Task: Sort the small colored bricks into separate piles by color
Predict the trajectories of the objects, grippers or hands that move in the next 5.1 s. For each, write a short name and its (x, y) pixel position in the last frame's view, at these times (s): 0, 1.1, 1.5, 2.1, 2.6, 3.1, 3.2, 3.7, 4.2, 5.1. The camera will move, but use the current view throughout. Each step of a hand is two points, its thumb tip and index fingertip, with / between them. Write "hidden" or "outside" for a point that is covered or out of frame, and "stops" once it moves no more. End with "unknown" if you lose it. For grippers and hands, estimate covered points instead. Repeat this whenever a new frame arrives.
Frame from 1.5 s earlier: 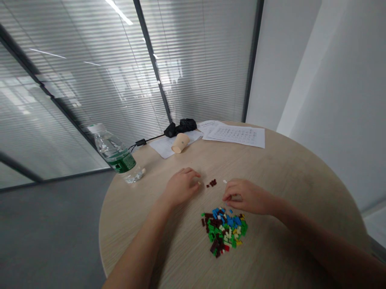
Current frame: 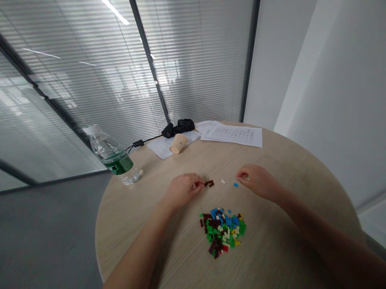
small brown brick: hidden hidden (231, 181) (219, 196) (211, 201) hidden hidden hidden hidden hidden
small blue brick: hidden hidden (233, 183) (223, 195) (225, 192) (233, 185) (233, 185) hidden hidden hidden
small cream brick: hidden hidden (218, 206) (218, 206) (218, 206) (218, 206) (218, 206) (218, 206) (217, 206) (204, 193)
left hand: (202, 185)/(204, 187) (204, 192)/(207, 195) (202, 186)/(204, 188) (220, 202)/(217, 200) (211, 206)/(211, 205) (208, 212)/(209, 208) (205, 204)/(208, 205) (193, 186)/(195, 188) (189, 177)/(190, 176) (216, 193)/(215, 198)
right hand: (238, 178)/(238, 182) (223, 210)/(223, 211) (236, 183)/(232, 183) (224, 198)/(222, 197) (229, 192)/(227, 192) (237, 185)/(234, 186) (237, 185)/(234, 186) (225, 192)/(222, 195) (219, 207)/(216, 209) (214, 193)/(215, 194)

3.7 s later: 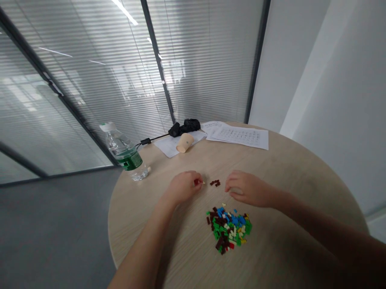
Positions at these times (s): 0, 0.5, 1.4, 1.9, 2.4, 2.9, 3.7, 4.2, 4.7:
small cream brick: (224, 205) (223, 205) (210, 191) (205, 185) (205, 185) (205, 185) hidden hidden hidden
small blue brick: hidden hidden hidden hidden hidden hidden hidden (221, 208) (227, 185)
left hand: (199, 184)/(201, 186) (195, 175)/(197, 174) (222, 192)/(221, 196) (202, 186)/(202, 186) (194, 186)/(195, 187) (195, 182)/(196, 183) (202, 180)/(204, 182) (209, 198)/(214, 200) (220, 187)/(221, 190)
right hand: (231, 191)/(228, 194) (225, 205)/(222, 207) (221, 192)/(222, 192) (229, 181)/(227, 183) (228, 184)/(222, 184) (216, 190)/(208, 186) (220, 194)/(213, 193) (223, 209)/(218, 211) (230, 185)/(228, 186)

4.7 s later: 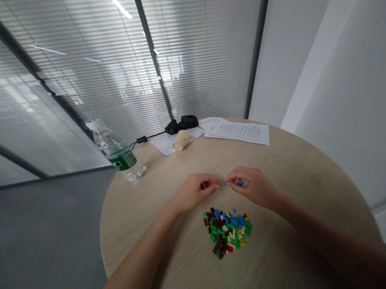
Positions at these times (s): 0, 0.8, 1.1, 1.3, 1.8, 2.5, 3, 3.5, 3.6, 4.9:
small blue brick: (225, 184) (241, 184) hidden hidden hidden hidden hidden hidden hidden hidden
small blue brick: (235, 211) (235, 211) (235, 211) (235, 211) (235, 211) (235, 211) (234, 212) (243, 181) hidden hidden
left hand: (218, 187)/(219, 190) (212, 191)/(214, 194) (211, 190)/(213, 192) (211, 192)/(214, 194) (211, 212)/(216, 211) (212, 183)/(214, 183) (204, 175)/(205, 177) (207, 187)/(211, 189) (208, 189)/(211, 191) (212, 204)/(216, 204)
right hand: (228, 184)/(226, 186) (245, 182)/(242, 184) (240, 186)/(236, 185) (239, 186)/(238, 189) (229, 194)/(229, 196) (229, 192)/(229, 196) (232, 213)/(234, 215) (244, 177)/(245, 181) (244, 179)/(244, 183) (224, 197)/(221, 196)

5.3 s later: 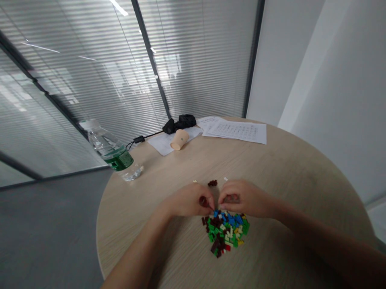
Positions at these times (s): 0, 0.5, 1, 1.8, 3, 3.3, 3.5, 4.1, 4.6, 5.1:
small blue brick: (218, 203) (220, 204) (243, 181) hidden hidden hidden hidden hidden hidden hidden
brown brick: hidden (216, 209) (218, 210) (218, 197) (213, 183) (213, 183) (213, 183) hidden hidden hidden
small blue brick: hidden hidden hidden (217, 214) (217, 214) (217, 214) (218, 215) (217, 213) (219, 187) (242, 175)
left hand: (210, 213)/(214, 213) (215, 204)/(216, 205) (215, 212)/(217, 208) (213, 198)/(215, 199) (213, 212)/(220, 211) (212, 213)/(218, 212) (213, 215)/(219, 215) (211, 213)/(214, 213) (217, 189)/(215, 189) (208, 186)/(208, 189)
right hand: (221, 207)/(221, 207) (221, 207)/(221, 205) (247, 179)/(247, 182) (227, 187)/(226, 188) (217, 181)/(214, 182) (223, 180)/(220, 181) (226, 177)/(223, 178) (226, 179)/(224, 180) (220, 191)/(219, 189) (244, 174)/(243, 176)

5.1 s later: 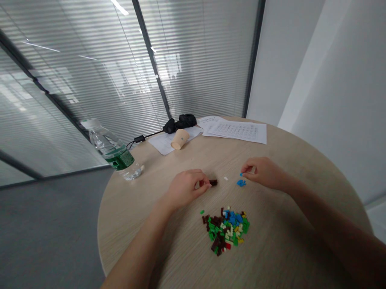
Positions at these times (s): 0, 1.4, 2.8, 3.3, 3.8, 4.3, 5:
small cream brick: hidden hidden (230, 189) (238, 175) (222, 188) (200, 178) hidden
left hand: (209, 185)/(208, 188) (187, 186)/(190, 186) (194, 180)/(194, 181) (195, 182)/(196, 184) (216, 189)/(215, 193) (201, 179)/(200, 184) (200, 182)/(201, 178)
right hand: (244, 173)/(243, 175) (237, 169)/(236, 172) (231, 187)/(230, 189) (241, 176)/(237, 177) (225, 188)/(224, 189) (224, 187)/(221, 187) (223, 206)/(219, 210)

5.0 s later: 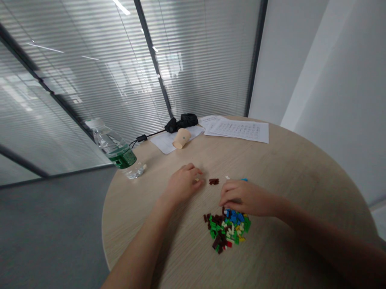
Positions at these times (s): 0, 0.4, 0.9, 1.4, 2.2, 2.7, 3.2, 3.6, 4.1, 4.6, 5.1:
small brown brick: (223, 209) (223, 209) (217, 179) hidden hidden hidden hidden hidden hidden hidden hidden
small blue brick: hidden hidden hidden hidden (228, 213) (229, 174) (243, 180) (244, 181) hidden hidden hidden
dark brown brick: hidden hidden hidden hidden hidden hidden hidden hidden (224, 212) (225, 205) (220, 184)
left hand: (201, 181)/(203, 177) (200, 182)/(203, 185) (205, 180)/(207, 182) (212, 202)/(216, 204) (212, 196)/(215, 199) (202, 184)/(204, 186) (197, 176)/(196, 179) (200, 180)/(200, 183) (206, 219)/(212, 218) (211, 211)/(213, 211) (216, 185)/(217, 186)
right hand: (224, 205)/(220, 209) (223, 205)/(222, 210) (220, 178)/(218, 180) (218, 181)/(215, 183) (230, 214)/(225, 216) (232, 175)/(231, 178) (246, 178)/(247, 181) (247, 179)/(249, 182) (229, 210)/(227, 212) (227, 205)/(225, 205) (224, 185)/(222, 187)

